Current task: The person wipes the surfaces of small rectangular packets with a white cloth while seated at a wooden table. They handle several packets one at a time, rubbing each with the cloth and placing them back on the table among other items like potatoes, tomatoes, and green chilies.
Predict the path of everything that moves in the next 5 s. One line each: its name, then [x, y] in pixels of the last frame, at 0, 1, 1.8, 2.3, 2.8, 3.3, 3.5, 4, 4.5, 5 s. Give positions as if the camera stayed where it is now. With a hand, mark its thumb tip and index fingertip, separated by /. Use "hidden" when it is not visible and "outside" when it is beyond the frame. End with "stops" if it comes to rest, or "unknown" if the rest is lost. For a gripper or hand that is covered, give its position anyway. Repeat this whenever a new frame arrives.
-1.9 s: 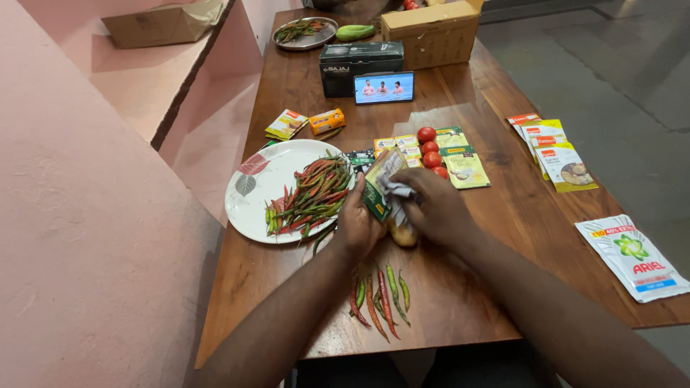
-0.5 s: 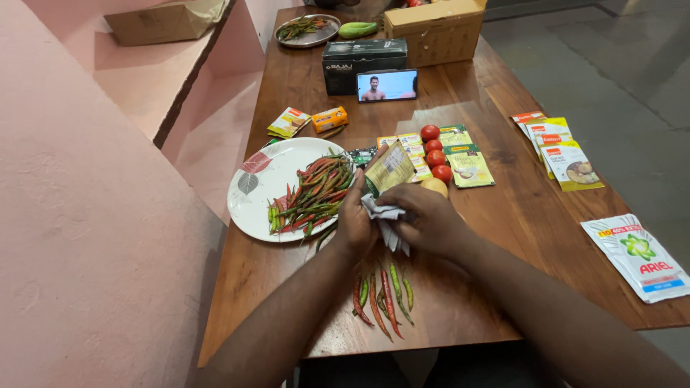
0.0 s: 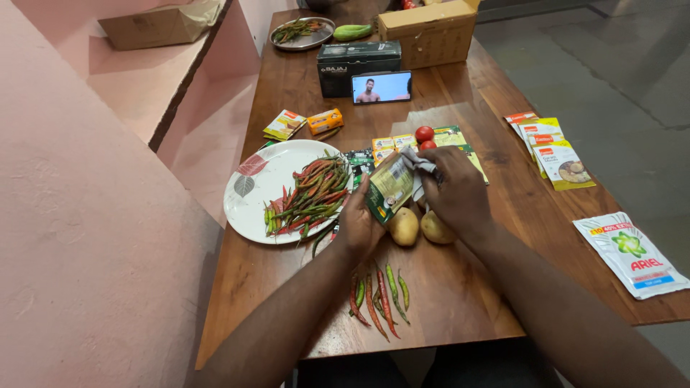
white cloth: [418, 170] [401, 179] [377, 202] [375, 208] [381, 207] [389, 195] [374, 213] [369, 209] [382, 193] [418, 208]
green and pale yellow packet: [389, 185] [384, 184] [388, 179] [380, 176] [372, 178] [370, 177] [369, 175] [379, 175] [387, 197] [377, 183]
left hand: [363, 174]/[395, 159] [354, 173]/[391, 157] [341, 172]/[392, 163] [351, 171]/[382, 153] [340, 170]/[370, 153] [337, 172]/[367, 154] [335, 170]/[370, 162] [329, 170]/[380, 152] [348, 174]/[400, 163] [349, 172]/[370, 154]
right hand: [423, 176]/[421, 156] [409, 192]/[395, 165] [392, 211]/[374, 195] [395, 215]/[374, 201] [400, 218]/[376, 206] [400, 208]/[381, 195] [389, 222]/[368, 208] [387, 215]/[371, 201] [399, 208]/[390, 192] [393, 217]/[402, 194]

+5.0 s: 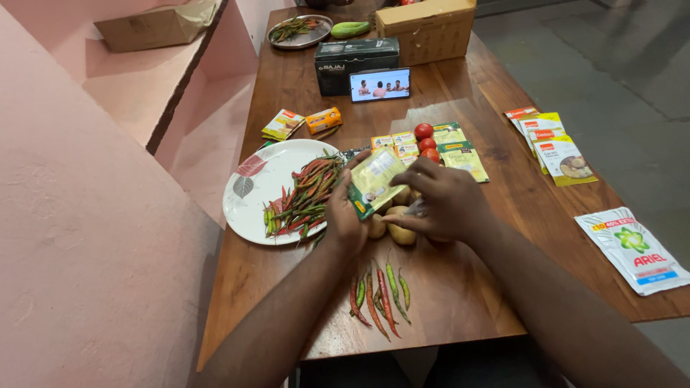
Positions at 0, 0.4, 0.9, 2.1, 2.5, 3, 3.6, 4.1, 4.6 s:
white cloth: [418, 207] [433, 188] [508, 163] [476, 180] [477, 171] [472, 174] [472, 180] [484, 165] [471, 158]
green and pale yellow packet: [376, 182] [389, 166] [485, 156] [465, 161] [467, 156] [461, 164] stops
yellow and white spice packet with orange label: [284, 123] [284, 123] [284, 123] [284, 123] [284, 123] [284, 123] [284, 123] [284, 123] [292, 111]
yellow and white spice packet with orange label: [281, 128] [281, 128] [281, 128] [281, 128] [281, 128] [281, 128] [281, 128] [281, 128] [293, 116]
left hand: [348, 171]/[369, 152] [334, 167]/[381, 157] [348, 179]/[378, 177] [391, 197]/[397, 199] [394, 197]/[398, 198] [392, 198]/[398, 200] [393, 198]/[398, 200] [323, 149]/[338, 154] [292, 119]/[269, 111]
right hand: [392, 217]/[401, 193] [420, 175]/[427, 167] [503, 148]/[506, 150] [464, 170]/[494, 153] [469, 158]/[492, 148] [466, 156]/[482, 158] [460, 171]/[479, 166] [472, 144]/[487, 144] [489, 135]/[467, 126]

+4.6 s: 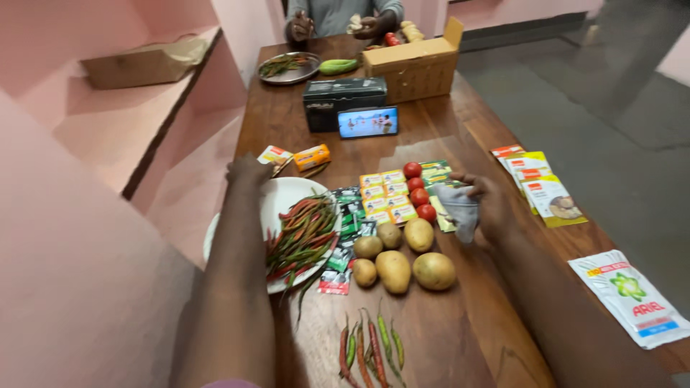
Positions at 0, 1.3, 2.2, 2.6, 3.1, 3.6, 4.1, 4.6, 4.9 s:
white cloth: [458, 208] [400, 214] [369, 237] [380, 229] [361, 260] [356, 267] [345, 277] [352, 269] [338, 286]
yellow and white spice packet with orange label: [275, 157] [363, 244] [221, 224] [251, 216] [339, 259] [338, 264] [328, 257] stops
yellow and white spice packet with orange label: [276, 163] [375, 263] [253, 241] [257, 231] [240, 265] stops
left hand: [275, 164]/[251, 157] [370, 244]/[362, 212] [217, 215]/[219, 214] [251, 215]/[262, 207] [299, 244]/[346, 222] [301, 241]/[356, 234] [302, 235]/[346, 224] [293, 236]/[334, 218] [289, 236]/[334, 217]
right hand: [474, 186]/[452, 175] [410, 231]/[413, 200] [390, 252]/[377, 232] [401, 240]/[386, 220] [371, 292]/[343, 271] [373, 292]/[343, 278] [375, 298]/[346, 289] [373, 298]/[346, 289] [366, 310]/[341, 304]

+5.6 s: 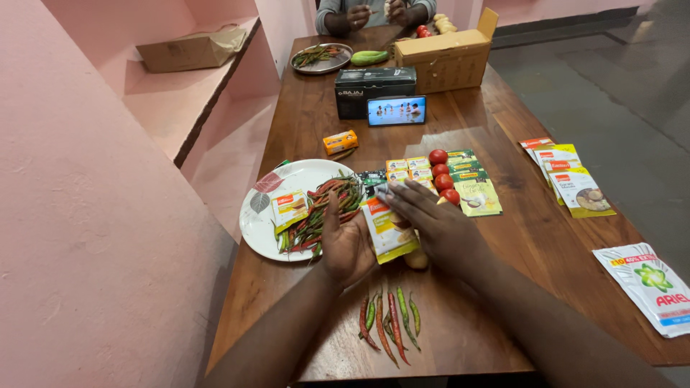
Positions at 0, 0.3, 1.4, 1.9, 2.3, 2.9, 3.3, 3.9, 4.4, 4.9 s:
white cloth: [386, 194] [379, 217] [419, 202] [419, 194] [405, 195] [369, 238] [407, 201] [385, 216] [385, 218] [380, 222]
yellow and white spice packet with orange label: [389, 227] [376, 214] [386, 198] [387, 214] [386, 217] [388, 207] [390, 224] [378, 215] [374, 209] [364, 205]
left hand: [328, 195]/[395, 190] [315, 193]/[386, 186] [381, 205]/[376, 191] [388, 216]/[397, 206] [381, 215]/[393, 201] [330, 198]/[390, 182] [355, 198]/[408, 201] [335, 197]/[394, 202] [321, 194]/[391, 188] [322, 196]/[373, 182]
right hand: [408, 229]/[383, 197] [400, 240]/[373, 223] [416, 208]/[420, 190] [423, 210]/[422, 185] [423, 217]/[410, 191] [390, 256]/[370, 232] [416, 220]/[401, 199] [402, 238]/[380, 221] [399, 246]/[377, 230] [396, 251]/[374, 229]

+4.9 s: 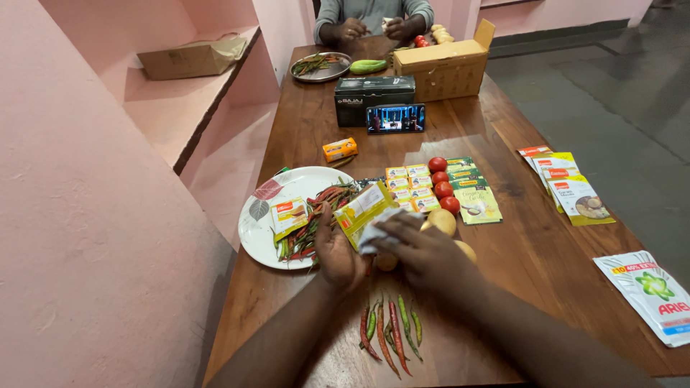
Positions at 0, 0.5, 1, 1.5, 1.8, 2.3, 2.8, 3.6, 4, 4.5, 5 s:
white cloth: [382, 231] [382, 233] [381, 238] [387, 232] [396, 212] [394, 216] [392, 217] [396, 216] [386, 228] [387, 240] [388, 239]
yellow and white spice packet with orange label: [365, 213] [371, 213] [375, 214] [381, 216] [386, 228] [386, 233] [385, 232] [392, 235] [386, 219] [377, 216] [371, 213]
left hand: [324, 203]/[375, 190] [335, 207]/[373, 187] [339, 205]/[377, 186] [345, 205]/[391, 193] [354, 207]/[400, 203] [352, 211]/[400, 208] [347, 211]/[397, 212] [345, 212]/[401, 211] [337, 206]/[394, 199] [322, 206]/[386, 193] [329, 205]/[374, 194]
right hand: [398, 259]/[376, 237] [396, 263]/[374, 243] [391, 265]/[372, 247] [400, 260]/[379, 240] [416, 239]/[393, 216] [408, 248]/[386, 224] [408, 247]/[388, 222] [409, 240]/[390, 216] [404, 250]/[385, 233] [393, 263]/[376, 249] [393, 264]/[377, 251]

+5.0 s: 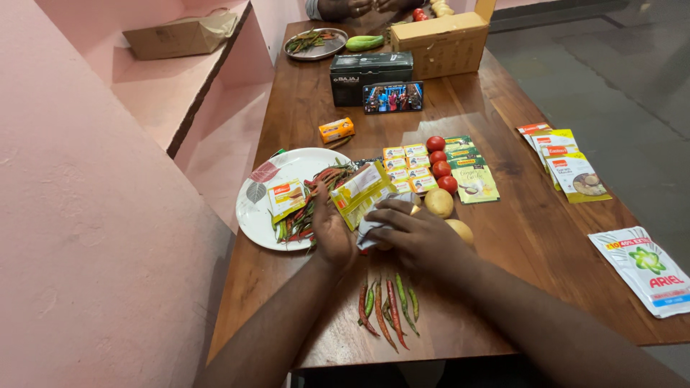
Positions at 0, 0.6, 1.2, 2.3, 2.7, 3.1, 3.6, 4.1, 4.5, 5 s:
white cloth: [381, 220] [375, 198] [414, 195] [378, 206] [386, 209] [388, 236] [425, 221] [612, 152] [623, 194] [606, 194]
yellow and white spice packet with orange label: [363, 194] [377, 209] [399, 210] [383, 214] [371, 193] [361, 195] [382, 208] [575, 117] [594, 177] [580, 179]
left hand: [321, 186]/[367, 174] [338, 188]/[384, 174] [385, 204]/[383, 195] [351, 189]/[386, 178] [357, 191]/[374, 172] [336, 184]/[351, 165] [356, 189]/[379, 177] [374, 200]/[379, 183] [379, 199]/[383, 188] [383, 198]/[386, 194]
right hand: [386, 245]/[370, 232] [375, 250]/[367, 204] [405, 209]/[402, 194] [394, 226]/[376, 201] [393, 240]/[371, 220] [406, 236]/[392, 230] [401, 212]/[407, 203] [594, 127]/[595, 131] [616, 173]/[622, 177] [596, 176]/[615, 178]

